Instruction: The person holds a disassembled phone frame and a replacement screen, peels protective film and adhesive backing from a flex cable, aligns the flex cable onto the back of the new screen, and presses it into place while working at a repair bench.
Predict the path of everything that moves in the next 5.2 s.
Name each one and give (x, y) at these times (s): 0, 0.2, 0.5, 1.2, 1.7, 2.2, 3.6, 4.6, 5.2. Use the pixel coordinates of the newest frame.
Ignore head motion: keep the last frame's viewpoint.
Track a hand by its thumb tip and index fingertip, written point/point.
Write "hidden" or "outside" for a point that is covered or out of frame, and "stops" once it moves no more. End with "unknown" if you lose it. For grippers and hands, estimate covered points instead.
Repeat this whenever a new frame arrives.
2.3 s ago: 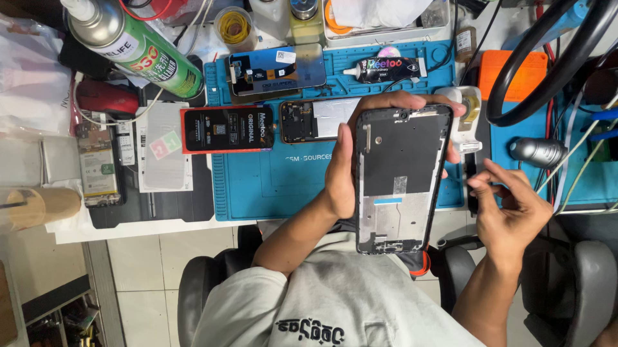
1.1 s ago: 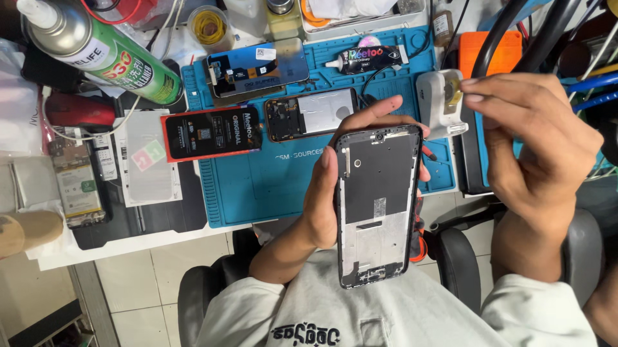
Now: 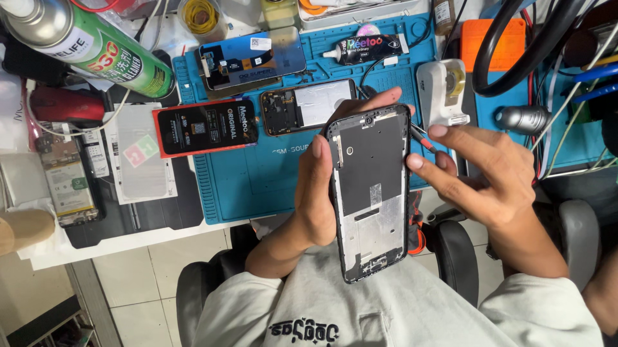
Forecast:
black and silver phone frame: (371, 193) (371, 194) (371, 195) (373, 197) (374, 198) (374, 196) (370, 187) (352, 180) (347, 173)
left hand: (313, 135)/(386, 108) (314, 135)/(388, 110) (314, 136)/(395, 108) (318, 140)/(396, 110) (322, 144)/(394, 108) (329, 155)/(392, 110) (342, 198)/(369, 110) (289, 175)/(342, 95) (281, 163)/(339, 93)
right hand: (445, 143)/(407, 158) (447, 158)/(414, 171) (434, 172)/(429, 180) (417, 174)/(420, 176) (416, 175)/(426, 183) (429, 161)/(430, 155) (399, 159)/(396, 153) (392, 171)/(391, 169) (406, 171)/(399, 173)

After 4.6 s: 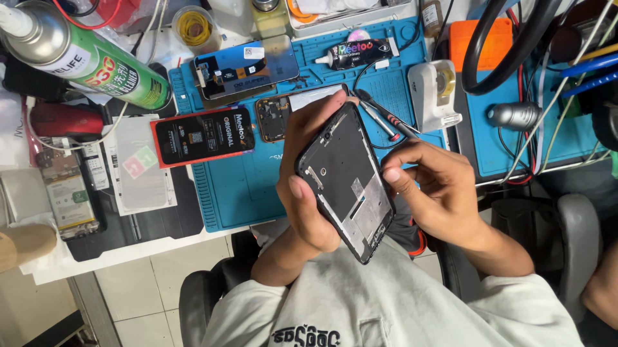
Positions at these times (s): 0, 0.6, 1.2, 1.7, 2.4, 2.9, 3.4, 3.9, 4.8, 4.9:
black and silver phone frame: (348, 181) (343, 175) (344, 173) (367, 181) (336, 168) (322, 187) (328, 209) (304, 208) (292, 226) (293, 230)
left hand: (285, 178)/(335, 99) (277, 167)/(332, 97) (280, 155)/(337, 98) (311, 143)/(374, 99) (274, 147)/(323, 95) (248, 241)/(239, 146) (257, 265)/(212, 184) (234, 269)/(212, 183) (233, 301)/(187, 238) (234, 307)/(192, 245)
right hand: (389, 171)/(388, 169) (403, 171)/(396, 174) (383, 178)/(382, 174) (407, 193)/(400, 189) (413, 175)/(402, 180) (361, 233)/(430, 136) (379, 247)/(473, 127) (391, 178)/(386, 157) (388, 149)/(393, 160) (384, 175)/(385, 141)

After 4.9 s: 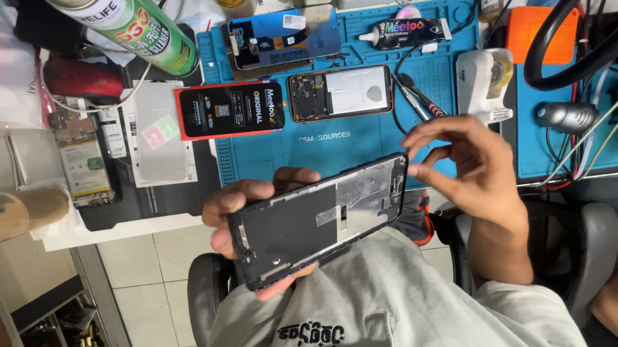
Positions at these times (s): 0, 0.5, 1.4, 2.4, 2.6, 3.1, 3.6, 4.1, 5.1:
black and silver phone frame: (323, 219) (340, 244) (344, 241) (329, 188) (334, 184) (338, 178) (338, 188) (356, 163) (352, 164)
left hand: (258, 293)/(218, 227) (267, 339)/(251, 293) (307, 345)/(265, 302) (263, 261)/(223, 238) (261, 251)/(230, 214) (271, 243)/(237, 194) (263, 247)/(232, 188) (319, 203)/(286, 159) (221, 142)/(204, 76)
right hand: (417, 169)/(424, 133) (417, 183)/(404, 151) (407, 159)/(395, 142) (414, 209)/(425, 128) (411, 203)/(433, 125) (398, 201)/(440, 109) (410, 210)/(436, 126) (396, 177)/(399, 116) (421, 141)/(427, 111)

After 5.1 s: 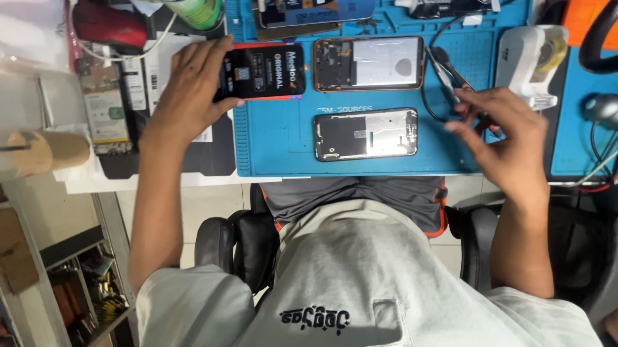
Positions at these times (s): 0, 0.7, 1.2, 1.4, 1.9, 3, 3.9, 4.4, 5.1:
replacement screen with orange flex cable: (259, 72) (195, 74) (276, 70) (297, 76) (498, 148) (411, 122) (371, 182) (380, 236) (399, 233)
left hand: (239, 108)/(227, 36) (192, 135)/(208, 73) (217, 89)/(290, 69) (247, 109)/(315, 94) (420, 147)/(449, 140) (426, 197)/(459, 171) (442, 178)/(451, 144) (442, 192)/(446, 162) (443, 192)/(443, 175)
right hand: (445, 126)/(457, 94) (493, 119)/(506, 114) (533, 140)/(533, 136) (537, 136)/(537, 133) (529, 193)/(484, 101) (460, 145)/(403, 103) (462, 179)/(485, 182) (455, 177)/(478, 177) (455, 176)/(472, 174)

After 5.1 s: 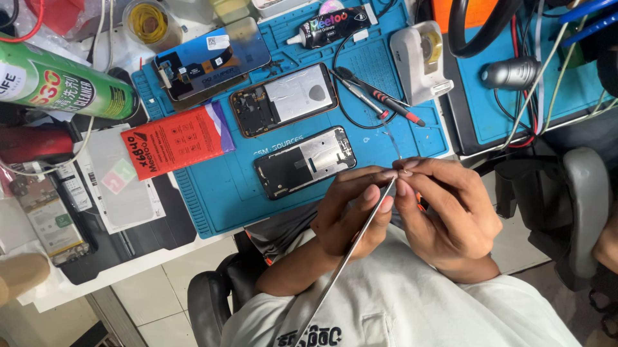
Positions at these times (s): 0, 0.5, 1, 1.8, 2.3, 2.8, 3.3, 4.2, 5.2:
replacement screen with orange flex cable: (345, 260) (343, 267) (338, 260) (372, 227) (365, 241) (353, 254) (332, 264) (339, 277) (341, 275)
left hand: (391, 195)/(377, 186) (385, 202)/(376, 196) (380, 206)/(368, 195) (410, 204)/(418, 184) (421, 204)/(427, 187) (403, 201)/(400, 184) (375, 199)/(365, 189) (369, 198)/(367, 208) (377, 195)/(369, 202)
right hand: (397, 176)/(409, 171) (392, 184)/(408, 176) (384, 193)/(405, 182) (423, 209)/(448, 198) (428, 205)/(452, 201) (412, 190)/(429, 181) (376, 185)/(393, 174) (382, 186)/(392, 180) (385, 182)/(394, 176)

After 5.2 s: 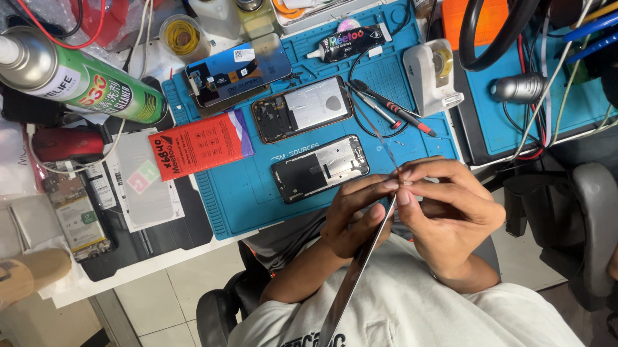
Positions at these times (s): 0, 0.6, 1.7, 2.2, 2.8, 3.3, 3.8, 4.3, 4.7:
replacement screen with orange flex cable: (354, 277) (355, 276) (288, 210) (291, 220) (296, 233) (286, 235) (286, 234) (311, 277) (314, 280)
left hand: (390, 200)/(384, 203) (390, 200)/(385, 207) (341, 193)/(334, 155) (346, 201)/(339, 162) (358, 207)/(343, 175) (362, 207)/(336, 178) (369, 199)/(338, 174) (369, 203)/(332, 204) (376, 210)/(336, 209)
right hand: (398, 187)/(407, 181) (397, 186)/(408, 182) (393, 173)/(411, 148) (393, 171)/(404, 159) (393, 175)/(406, 160) (384, 176)/(394, 165) (388, 184)/(405, 176) (378, 205)/(390, 191) (373, 207)/(385, 193)

